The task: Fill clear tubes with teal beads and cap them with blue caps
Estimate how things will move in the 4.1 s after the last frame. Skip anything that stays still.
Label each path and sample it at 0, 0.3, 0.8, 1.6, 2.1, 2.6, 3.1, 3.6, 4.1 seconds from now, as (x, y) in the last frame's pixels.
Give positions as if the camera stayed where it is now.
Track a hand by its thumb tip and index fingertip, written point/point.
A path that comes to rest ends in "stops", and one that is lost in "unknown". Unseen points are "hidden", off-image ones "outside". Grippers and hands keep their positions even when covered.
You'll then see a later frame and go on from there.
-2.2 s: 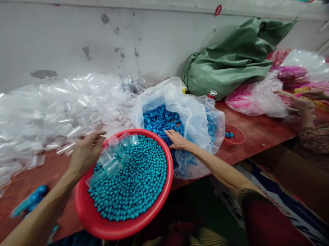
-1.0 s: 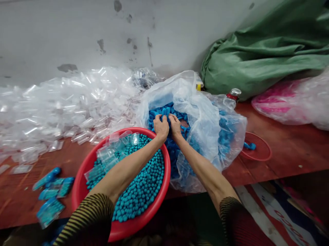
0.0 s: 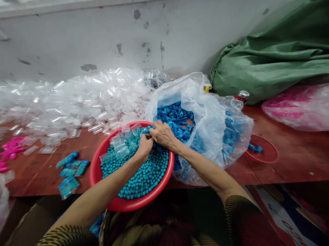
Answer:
handful of blue caps: (149, 132) (156, 138) (156, 137) (150, 136) stops
clear plastic tube: hidden hidden hidden (116, 152) (114, 156) (126, 172) (144, 157) (137, 159) (131, 169)
blue plastic cap: hidden hidden hidden hidden hidden (150, 150) (148, 148) (144, 155) (137, 165)
left hand: (154, 137)/(153, 137) (154, 142)/(154, 139) (156, 143)/(156, 140) (116, 156)/(118, 153) (115, 158)/(118, 155) (131, 174)/(128, 174) (148, 158)/(148, 158) (138, 163)/(139, 162) (133, 169)/(134, 170)
right hand: (152, 132)/(152, 133) (158, 122)/(153, 122) (175, 122)/(173, 119) (122, 156)/(122, 153) (120, 156)/(124, 152) (148, 148)/(149, 147) (150, 145)/(151, 145) (143, 160)/(139, 156) (138, 169)/(137, 168)

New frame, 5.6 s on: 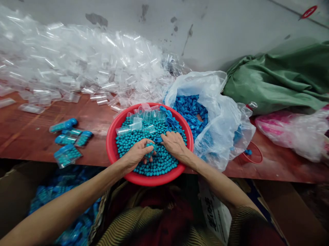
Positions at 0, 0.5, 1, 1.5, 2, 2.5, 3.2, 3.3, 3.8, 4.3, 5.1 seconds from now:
clear plastic tube: (150, 148) (150, 148) (151, 148) (153, 150) (152, 150) (152, 148) (155, 152) (155, 151) (87, 135) (105, 134) (105, 134)
blue plastic cap: (159, 140) (154, 142) (155, 143) (158, 146) (155, 145) (156, 142) (156, 146) (155, 144) (95, 133) hidden hidden
clear plastic tube: hidden hidden hidden hidden hidden hidden hidden hidden hidden (149, 129) (161, 141)
left hand: (157, 147)/(154, 145) (156, 146)/(153, 144) (157, 147)/(156, 139) (159, 149)/(159, 141) (157, 147)/(156, 141) (160, 147)/(157, 136) (164, 147)/(162, 145) (162, 147)/(161, 144) (97, 135)/(90, 127) (151, 133)/(151, 126) (167, 143)/(162, 143)
right hand: (163, 143)/(164, 140) (161, 146)/(155, 139) (160, 148)/(157, 150) (163, 152)/(162, 156) (163, 150)/(158, 146) (152, 161)/(155, 136) (151, 164)/(154, 137) (149, 164)/(152, 137) (164, 145)/(162, 139) (165, 128)/(167, 124) (170, 135)/(168, 132)

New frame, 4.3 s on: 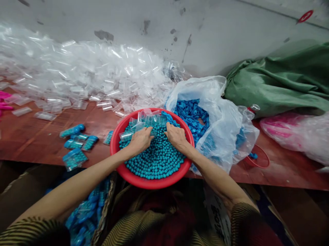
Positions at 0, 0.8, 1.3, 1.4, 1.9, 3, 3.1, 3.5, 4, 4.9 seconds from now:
clear plastic tube: (150, 133) (162, 144) (161, 141) (161, 141) (155, 146) (160, 153) (160, 152) (159, 152) (157, 151) (160, 155)
blue plastic cap: hidden (169, 136) (170, 135) (170, 136) (168, 142) (163, 146) (162, 145) (161, 146) (157, 143) (161, 149)
left hand: (153, 137)/(152, 130) (168, 146)/(164, 146) (165, 140)/(162, 140) (164, 141)/(161, 141) (161, 143)/(155, 147) (161, 150)/(164, 141) (161, 151)/(162, 139) (162, 149)/(163, 141) (157, 147)/(160, 140) (162, 153)/(166, 147)
right hand: (166, 132)/(168, 128) (171, 138)/(169, 136) (170, 137)/(168, 135) (170, 138)/(169, 135) (169, 144)/(164, 141) (164, 146)/(167, 148) (165, 145)/(167, 148) (163, 144)/(166, 147) (157, 146)/(161, 147) (162, 151)/(166, 155)

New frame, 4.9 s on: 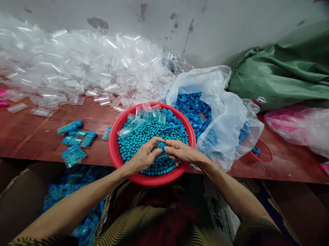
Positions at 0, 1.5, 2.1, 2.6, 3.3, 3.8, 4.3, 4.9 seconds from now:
clear plastic tube: (160, 152) (156, 146) (157, 149) (157, 145) (160, 146) (160, 145) (165, 151) (163, 154)
blue plastic cap: (161, 146) (157, 139) (157, 141) (159, 137) (162, 139) (161, 155) (169, 162) (163, 163)
left hand: (162, 150)/(166, 143) (161, 143)/(161, 136) (160, 140)/(160, 137) (161, 141)/(157, 136) (162, 140)/(160, 137) (166, 153)/(158, 132) (174, 174)/(160, 139) (165, 162)/(164, 144)
right hand: (162, 148)/(166, 152) (151, 157)/(158, 135) (151, 156)/(157, 138) (158, 148)/(155, 136) (159, 146)/(157, 135) (164, 168)/(158, 132) (180, 166)/(161, 142) (167, 157)/(160, 147)

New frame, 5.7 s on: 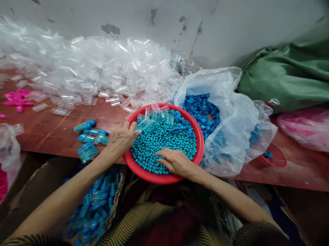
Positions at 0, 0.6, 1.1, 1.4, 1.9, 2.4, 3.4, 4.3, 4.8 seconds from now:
blue plastic cap: (134, 148) (113, 141) stops
clear plastic tube: hidden (152, 140) (170, 138) (168, 141) (175, 137) (169, 141) (166, 144) (168, 145) (166, 147)
blue plastic cap: hidden hidden (182, 131) (178, 134) (183, 131) (177, 132) (169, 139) (170, 139) (169, 143)
left hand: (137, 133)/(133, 128) (155, 146)/(152, 140) (176, 137)/(174, 139) (172, 138)/(171, 139) (180, 133)/(176, 136) (174, 137)/(171, 139) (172, 142)/(169, 143) (174, 143)/(172, 136) (172, 147)/(171, 141)
right hand: (161, 158)/(157, 153) (176, 135)/(176, 132) (181, 135)/(178, 130) (179, 137)/(176, 131) (183, 134)/(181, 129) (179, 137)/(176, 130) (177, 144)/(170, 137) (175, 141)/(173, 144) (178, 141)/(175, 134)

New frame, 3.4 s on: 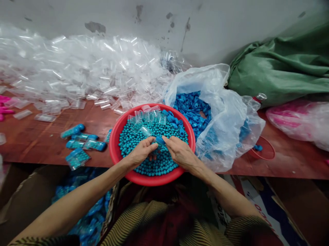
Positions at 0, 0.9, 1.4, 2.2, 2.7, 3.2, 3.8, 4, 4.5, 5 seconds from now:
clear plastic tube: (155, 146) (157, 147) (156, 149) (158, 149) (136, 146) (99, 156) stops
blue plastic cap: (160, 140) (160, 140) (159, 144) (160, 142) (139, 140) (105, 151) stops
clear plastic tube: hidden hidden hidden hidden hidden hidden (158, 141) (163, 138) (158, 136) (152, 140)
blue plastic cap: hidden hidden hidden hidden hidden hidden (172, 131) (170, 131) (169, 134) (165, 141)
left hand: (161, 144)/(159, 144) (163, 145)/(163, 137) (162, 148)/(161, 142) (164, 146)/(164, 139) (139, 145)/(139, 136) (133, 137)/(139, 131) (157, 146)/(159, 146) (167, 142)/(166, 141) (163, 137)/(163, 135) (155, 136)/(155, 135)
right hand: (167, 145)/(161, 138) (165, 142)/(164, 145) (168, 142)/(165, 134) (151, 158)/(158, 136) (152, 161)/(155, 136) (167, 144)/(165, 142) (173, 135)/(175, 134) (172, 134)/(173, 133) (173, 136)/(167, 133) (172, 141)/(175, 139)

